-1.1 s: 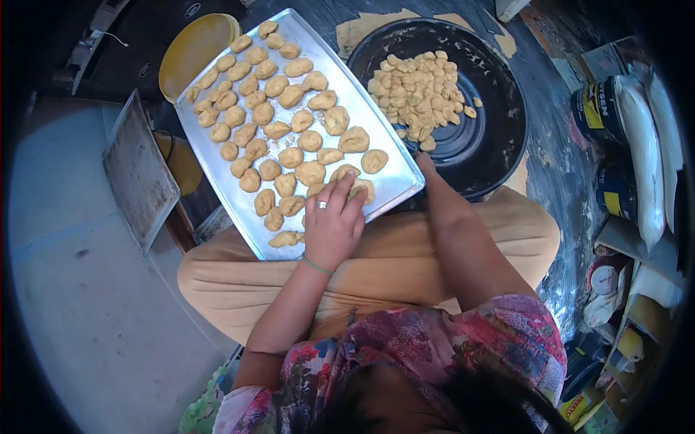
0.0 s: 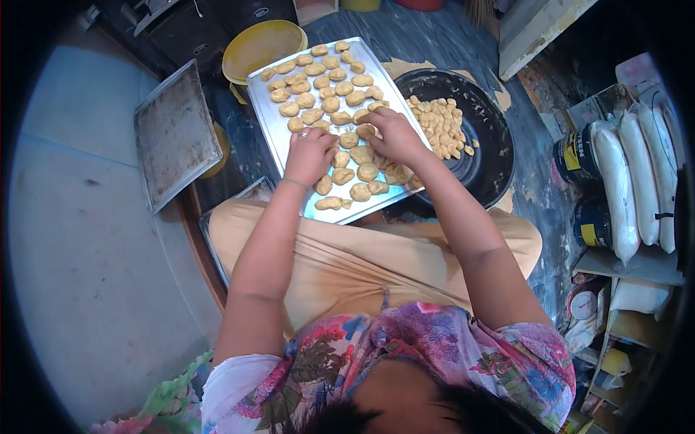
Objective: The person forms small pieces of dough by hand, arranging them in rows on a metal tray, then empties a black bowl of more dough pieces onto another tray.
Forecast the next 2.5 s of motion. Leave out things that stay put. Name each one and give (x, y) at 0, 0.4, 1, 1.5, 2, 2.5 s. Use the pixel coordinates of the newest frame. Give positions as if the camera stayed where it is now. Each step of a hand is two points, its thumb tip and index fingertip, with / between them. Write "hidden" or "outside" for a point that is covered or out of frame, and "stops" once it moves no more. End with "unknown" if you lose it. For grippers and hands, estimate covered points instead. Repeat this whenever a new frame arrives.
left hand: (336, 148)/(334, 138) (333, 132)/(328, 124) (303, 117)/(302, 113) (252, 106)/(251, 103) (256, 111)/(254, 108) (275, 121)/(276, 115)
right hand: (371, 133)/(366, 123) (368, 110)/(364, 103) (339, 94)/(334, 84) (292, 85)/(277, 75) (295, 107)/(287, 98) (300, 122)/(291, 106)

